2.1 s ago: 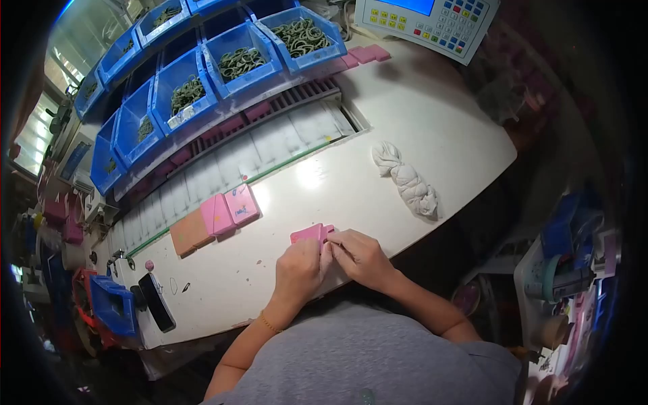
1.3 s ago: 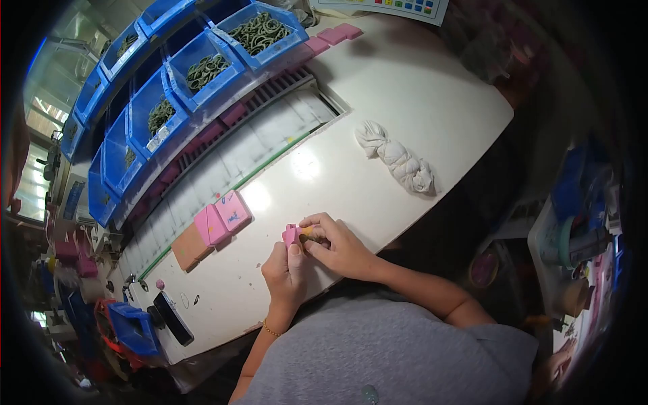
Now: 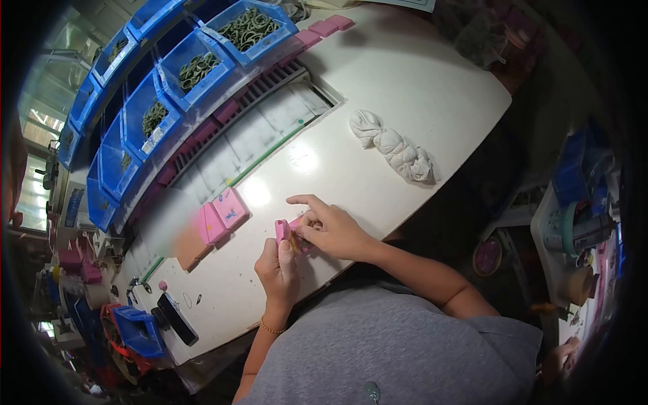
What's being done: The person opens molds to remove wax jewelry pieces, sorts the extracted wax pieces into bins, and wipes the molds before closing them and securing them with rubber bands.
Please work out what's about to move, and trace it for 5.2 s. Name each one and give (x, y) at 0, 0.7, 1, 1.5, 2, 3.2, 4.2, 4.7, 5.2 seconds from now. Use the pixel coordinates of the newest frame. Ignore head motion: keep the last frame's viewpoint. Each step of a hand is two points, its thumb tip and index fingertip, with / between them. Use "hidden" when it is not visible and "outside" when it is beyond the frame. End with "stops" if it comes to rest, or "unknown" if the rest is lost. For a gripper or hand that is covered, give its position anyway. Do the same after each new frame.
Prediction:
pink mold with yellow cavity: (290, 229) (278, 233) (279, 234) (280, 234) (281, 234) (293, 232) (292, 225) (292, 245) (281, 252)
white tied cloth pouch: (394, 148) (394, 148) (394, 148) (394, 148) (394, 148) (293, 192) (405, 156) stops
green wax piece with two discs: hidden (306, 226) (306, 227) (305, 225) (307, 225) (329, 161) stops
left hand: (282, 240)/(288, 254) (264, 244)/(256, 238) (268, 244)/(258, 239) (263, 233)/(257, 232) (268, 232)/(259, 235) (315, 242)/(245, 193) (297, 223)/(290, 198) (297, 241)/(300, 234) (315, 250)/(289, 221)
right hand: (300, 229)/(293, 203) (303, 222)/(299, 197) (303, 223)/(299, 197) (303, 222)/(300, 196) (304, 223)/(301, 194) (298, 207)/(269, 197) (322, 233)/(310, 211) (310, 244)/(306, 234) (342, 159)/(335, 148)

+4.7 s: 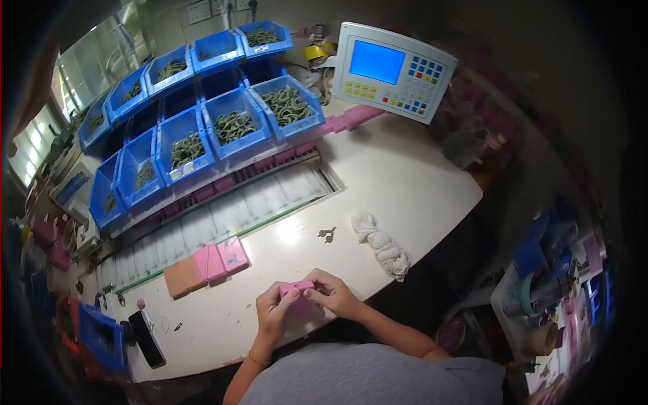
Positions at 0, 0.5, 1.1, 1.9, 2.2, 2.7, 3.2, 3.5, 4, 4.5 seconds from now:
pink mold with yellow cavity: (297, 291) (287, 294) (162, 239) (127, 258) (127, 258) (127, 258) (127, 258) (127, 258) hidden hidden
green wax piece with two discs: (327, 234) (327, 234) (327, 237) (269, 291) (272, 297) (264, 293) (190, 177) (209, 45) hidden hidden
left hand: (296, 291)/(296, 287) (305, 302)/(288, 275) (178, 237)/(159, 231) (275, 294)/(282, 290) (276, 302)/(284, 296) (271, 298)/(273, 309) (192, 180)/(194, 192) (201, 43)/(204, 54) (346, 165)/(353, 148) (356, 131)/(343, 114)
right hand: (304, 296)/(300, 288) (337, 234)/(334, 225) (336, 240)/(339, 238) (283, 303)/(282, 298) (291, 304)/(288, 319) (295, 348)/(295, 341) (347, 289)/(357, 294) (380, 245)/(387, 252) (397, 143)/(402, 133) (390, 113)/(394, 104)

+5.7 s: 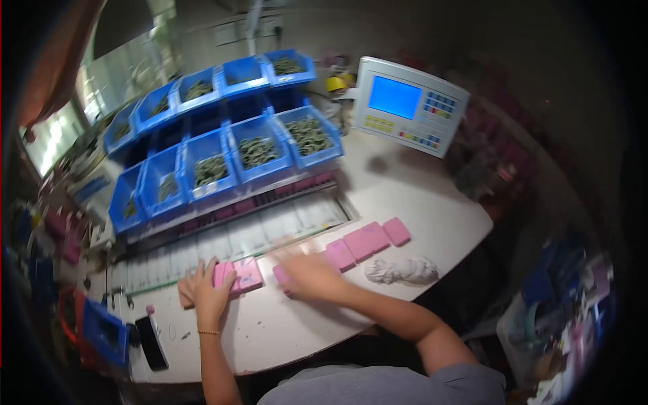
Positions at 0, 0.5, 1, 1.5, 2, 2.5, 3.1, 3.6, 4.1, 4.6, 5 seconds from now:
pink mold with blue writing: (247, 274) (267, 319) (284, 328) (284, 328) (285, 317) (288, 290) (293, 327) (308, 324) (304, 313) (295, 318) (293, 325)
pink mold with diagonal line: (225, 277) (244, 323) (262, 334) (262, 334) (262, 324) (260, 296) stops
orange mold: hidden (225, 327) (230, 337) (230, 337) (234, 329) (238, 304) stops
orange mold: (185, 294) (202, 335) (210, 344) (210, 344) (212, 335) (217, 310) stops
pink mold: (285, 277) (287, 277) (278, 280) (197, 288) (188, 290) stops
pink mold: hidden (309, 273) (299, 277) (217, 282) (203, 285) stops
pink mold: hidden (327, 266) (317, 270) (235, 275) (219, 280) stops
pink mold: hidden (342, 254) (332, 257) (253, 269) (235, 274) stops
pink mold: (356, 245) (356, 245) (348, 249) (273, 263) (253, 268) stops
pink mold: (374, 238) (374, 238) (365, 241) (291, 256) (274, 262) stops
pink mold: (397, 231) (397, 231) (381, 236) (303, 251) (296, 254) stops
green wax piece with rings: hidden hidden hidden hidden hidden hidden hidden hidden (305, 304) (289, 312) hidden
left hand: (233, 276)/(214, 261) (244, 326)/(223, 306) (285, 299)/(261, 270) (213, 300)/(181, 272) (259, 352)/(216, 317) (262, 343)/(236, 319) (267, 324)/(299, 305) (317, 337)/(305, 306) (311, 332)/(289, 316) (285, 310)/(285, 314) (287, 311)/(294, 312)
right hand: (284, 288)/(272, 256) (268, 335)/(259, 306) (378, 255)/(377, 222) (296, 275)/(289, 242) (273, 345)/(263, 312) (291, 312)/(284, 271) (304, 350)/(304, 292) (306, 321)/(296, 306) (315, 294)/(310, 285) (292, 317)/(290, 285) (302, 324)/(300, 298)

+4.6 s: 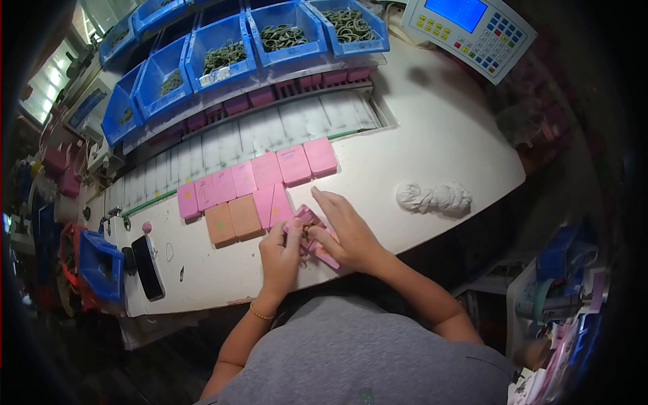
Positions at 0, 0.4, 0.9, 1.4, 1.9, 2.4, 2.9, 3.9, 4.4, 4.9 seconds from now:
pink mold with blue writing: (313, 236) (310, 245) (312, 246) (315, 245) (317, 247) (324, 248) (318, 241) (332, 221) (349, 213) (341, 223)
green wax piece with rings: (307, 229) hidden hidden hidden hidden (308, 238) (308, 236) (334, 224) (341, 224) (349, 224)
left hand: (303, 226)/(301, 231) (306, 227)/(314, 229) (318, 244)/(319, 234) (316, 242)/(320, 235) (311, 234)/(322, 236) (319, 240)/(322, 239) (293, 222)/(309, 234) (325, 224)/(319, 236) (351, 219)/(344, 229) (335, 220)/(331, 237)
right hand: (311, 235)/(312, 193) (322, 247)/(322, 212) (330, 240)/(324, 225) (331, 243)/(334, 227) (328, 243)/(332, 233) (339, 221)/(334, 222) (326, 228)/(331, 207) (340, 237)/(346, 213) (354, 228)/(360, 217) (359, 225)/(364, 212)

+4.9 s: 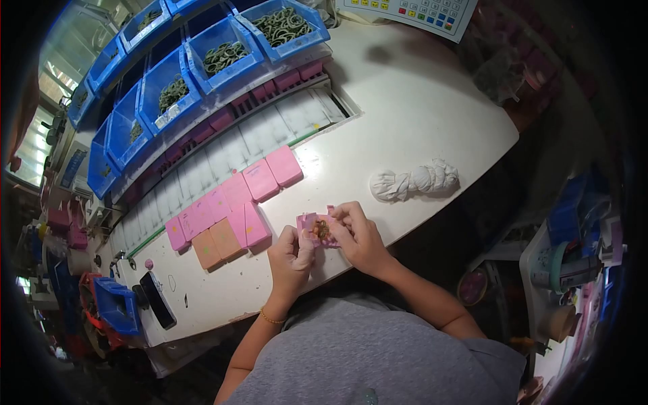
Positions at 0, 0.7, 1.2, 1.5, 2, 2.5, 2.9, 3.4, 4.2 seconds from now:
pink mold with blue writing: (316, 229) (311, 234) (307, 234) (305, 234) (305, 235) (301, 232) (290, 225) (307, 230) (312, 237)
green wax piece with rings: (321, 230) (320, 228) (319, 227) (319, 226) (319, 226) (326, 223) (343, 220) (346, 171) (346, 171)
left hand: (305, 228)/(306, 245) (304, 242)/(310, 248) (289, 244)/(302, 239) (284, 245)/(299, 237) (283, 246)/(298, 242) (281, 237)/(276, 226) (295, 231)/(287, 214) (301, 236)/(287, 208) (334, 267)/(284, 213)
right hand: (330, 229)/(334, 215) (323, 238)/(313, 201) (317, 237)/(317, 208) (316, 236)/(320, 210) (316, 234)/(324, 210) (326, 224)/(333, 202) (339, 233)/(339, 206) (334, 261)/(329, 250) (326, 219)/(321, 207)

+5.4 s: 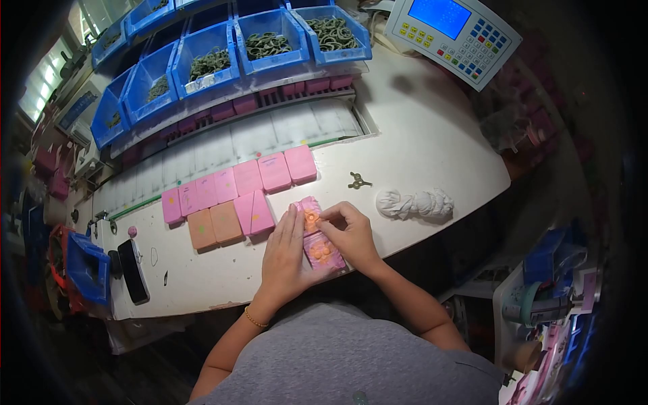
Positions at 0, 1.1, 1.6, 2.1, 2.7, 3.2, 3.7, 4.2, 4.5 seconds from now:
white tied cloth pouch: (415, 205) (335, 183) (371, 214) (400, 220) (400, 220) (400, 220) (400, 220) (403, 208) (430, 189)
pink mold with blue writing: (318, 238) (316, 236) (317, 237) (316, 236) (309, 236) (313, 249) (314, 250) (318, 255) (287, 252)
left hand: (330, 266)/(301, 211) (334, 268)/(289, 206) (333, 268)/(291, 207) (332, 266)/(289, 206) (296, 231)/(280, 204) (310, 255)/(309, 240) (314, 262)/(312, 248) (319, 269)/(321, 239) (298, 265)/(287, 234)
right hand: (320, 223)/(320, 216) (344, 206)/(329, 181) (376, 241)/(358, 219) (318, 221)/(327, 220) (330, 249)/(320, 227) (323, 255)/(318, 236) (325, 258)/(320, 242) (411, 217)/(409, 195) (367, 192)/(369, 175)

